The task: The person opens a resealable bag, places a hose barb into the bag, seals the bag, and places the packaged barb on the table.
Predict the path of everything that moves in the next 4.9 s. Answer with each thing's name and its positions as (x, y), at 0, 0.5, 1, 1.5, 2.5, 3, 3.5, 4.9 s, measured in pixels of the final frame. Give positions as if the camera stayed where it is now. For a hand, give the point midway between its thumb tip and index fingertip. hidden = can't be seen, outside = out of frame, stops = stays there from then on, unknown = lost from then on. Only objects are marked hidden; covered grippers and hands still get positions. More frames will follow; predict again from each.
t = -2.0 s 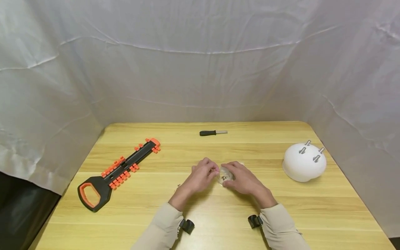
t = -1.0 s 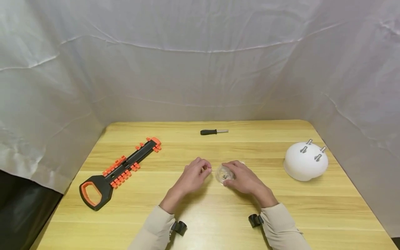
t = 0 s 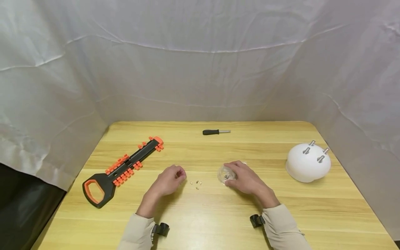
small metal hose barb: hidden (182, 184) (182, 185) (192, 180) (220, 174) hidden hidden hidden
left hand: (187, 178) (184, 185) (184, 185) (194, 178) (222, 173) (227, 174) (218, 169) (192, 184)

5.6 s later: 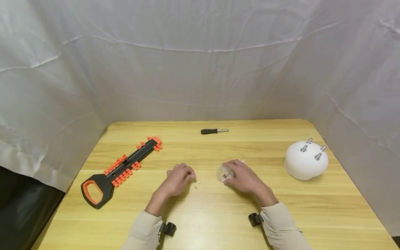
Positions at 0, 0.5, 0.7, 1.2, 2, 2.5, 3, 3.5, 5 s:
small metal hose barb: (194, 179) (204, 173) (209, 172) (222, 172) hidden hidden hidden hidden hidden
small metal hose barb: (196, 181) (196, 181) (196, 181) (196, 181) (196, 181) (196, 181) (196, 180) (196, 180) (207, 172)
left hand: (196, 177) (206, 172) (212, 173) (224, 172) (213, 169) (202, 173) (198, 180) (197, 181) (208, 171)

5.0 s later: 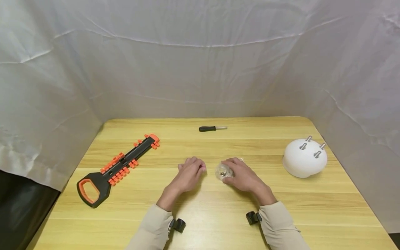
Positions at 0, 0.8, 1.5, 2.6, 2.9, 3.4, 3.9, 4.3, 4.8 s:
small metal hose barb: (198, 180) (198, 180) (198, 180) (198, 180) (198, 180) (198, 177) (207, 171) (216, 170) hidden
left hand: (207, 170) (224, 170) (211, 164) (200, 181) (200, 180) (200, 176) (209, 171) (218, 170) (224, 171)

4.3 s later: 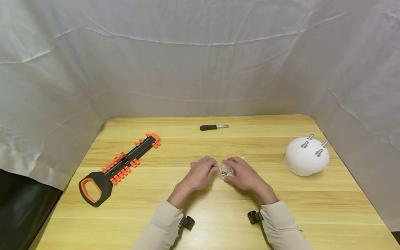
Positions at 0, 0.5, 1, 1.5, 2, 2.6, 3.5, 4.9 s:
left hand: (219, 169) (226, 170) (220, 168) (208, 171) (201, 178) (198, 187) (202, 179) (225, 170)

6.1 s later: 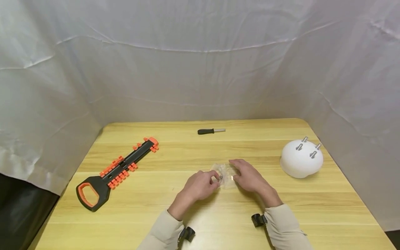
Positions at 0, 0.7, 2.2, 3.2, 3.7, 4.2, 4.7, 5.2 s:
clear resealable plastic bag: (225, 176) (227, 179) (215, 177) (217, 164) (218, 164) (216, 162) (214, 162) (215, 155)
left hand: (221, 182) (218, 185) (205, 163) (206, 144) (207, 145) (205, 146) (203, 147) (205, 165)
right hand: (234, 168) (239, 167) (229, 189) (228, 180) (225, 182) (227, 165) (228, 156) (230, 147)

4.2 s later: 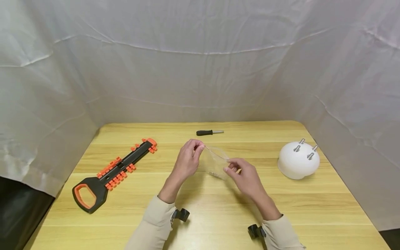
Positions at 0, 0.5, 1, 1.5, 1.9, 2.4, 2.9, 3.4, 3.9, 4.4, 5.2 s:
left hand: (205, 147) (202, 148) (204, 166) (203, 163) (203, 147) (204, 149) (207, 151) (208, 153) (212, 155) (209, 156) unknown
right hand: (226, 166) (228, 156) (230, 148) (232, 148) (229, 148) (225, 148) (222, 150) (217, 153) stops

